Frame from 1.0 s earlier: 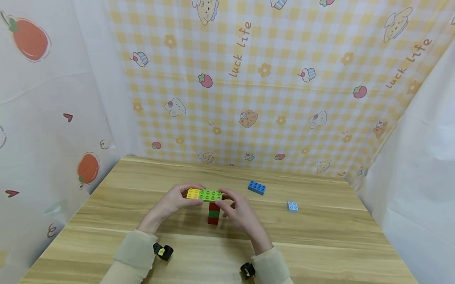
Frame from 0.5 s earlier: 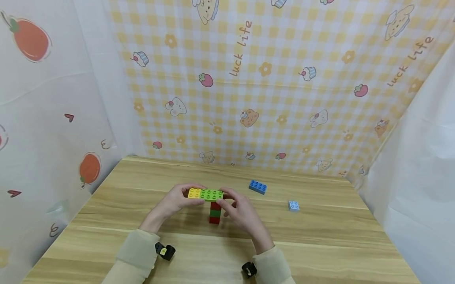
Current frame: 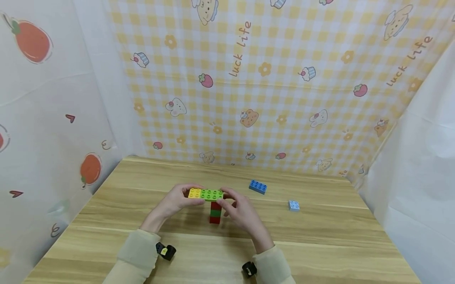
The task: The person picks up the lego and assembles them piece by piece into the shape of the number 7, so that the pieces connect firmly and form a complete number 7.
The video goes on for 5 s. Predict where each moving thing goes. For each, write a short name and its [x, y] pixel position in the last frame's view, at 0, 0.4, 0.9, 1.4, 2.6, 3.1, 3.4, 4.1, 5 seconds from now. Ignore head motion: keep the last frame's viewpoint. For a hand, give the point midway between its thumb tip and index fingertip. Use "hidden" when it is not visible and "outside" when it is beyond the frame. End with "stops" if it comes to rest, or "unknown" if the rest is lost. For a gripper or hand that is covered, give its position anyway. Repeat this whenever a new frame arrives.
red and green lego column with lime top plate: [215, 206] [215, 206] [218, 209] [219, 210] [220, 211] [220, 210] [220, 210] [220, 212] [220, 216]
small yellow lego plate: [195, 193] [195, 193] [197, 196] [197, 197] [198, 198] [198, 197] [198, 197] [198, 199] [196, 203]
long blue lego brick: [258, 187] [258, 187] [258, 187] [258, 186] [257, 187] [255, 182] [250, 179] [224, 183] [204, 196]
right hand: [214, 196] [215, 196] [230, 191] [252, 183] [255, 189] [252, 184] [246, 180] [218, 186] [196, 199]

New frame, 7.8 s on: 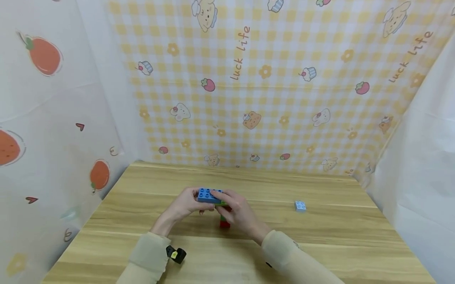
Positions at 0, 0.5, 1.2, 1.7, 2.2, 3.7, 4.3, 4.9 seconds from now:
red and green lego column with lime top plate: [224, 218] [225, 218] [224, 218] [224, 218] [225, 218] [228, 228] [226, 222] [226, 222]

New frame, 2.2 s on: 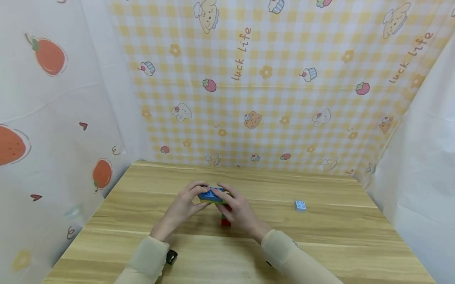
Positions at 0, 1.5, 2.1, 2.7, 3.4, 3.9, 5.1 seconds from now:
red and green lego column with lime top plate: [225, 217] [229, 227] [226, 221] [227, 221] [229, 211] stops
right hand: [211, 199] [213, 199] [214, 200] [216, 200] [215, 201] [241, 194] [301, 197]

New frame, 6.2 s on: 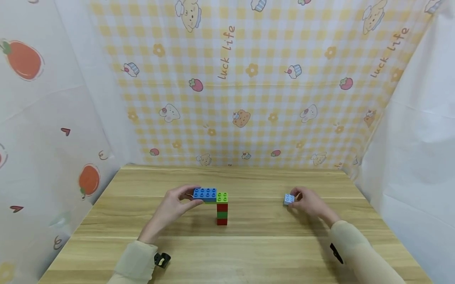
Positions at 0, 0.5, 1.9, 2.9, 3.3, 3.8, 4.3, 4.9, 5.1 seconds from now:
small light blue lego brick: [289, 200] [272, 189] [224, 194] [223, 196] [221, 196] [222, 196] [222, 193] [226, 193] [230, 192]
right hand: [288, 203] [270, 192] [221, 197] [219, 200] [218, 201] [217, 200] [222, 195] [224, 197] [230, 196]

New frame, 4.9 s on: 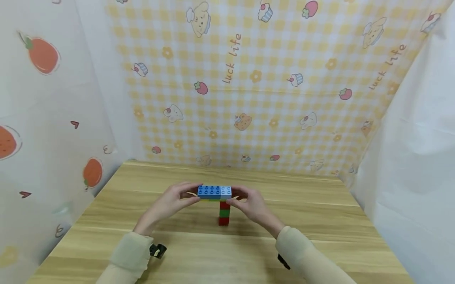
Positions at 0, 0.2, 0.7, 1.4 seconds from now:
red and green lego column with lime top plate: [225, 207] [230, 206] [239, 203] [241, 207]
small yellow lego plate: hidden [208, 197] [219, 187] [224, 193]
long blue lego brick: [209, 192] [213, 190] [225, 182] [228, 189]
small light blue lego brick: [226, 192] [230, 190] [241, 183] [242, 190]
left hand: [197, 193] [202, 191] [213, 182] [216, 190]
right hand: [223, 196] [229, 195] [240, 188] [239, 194]

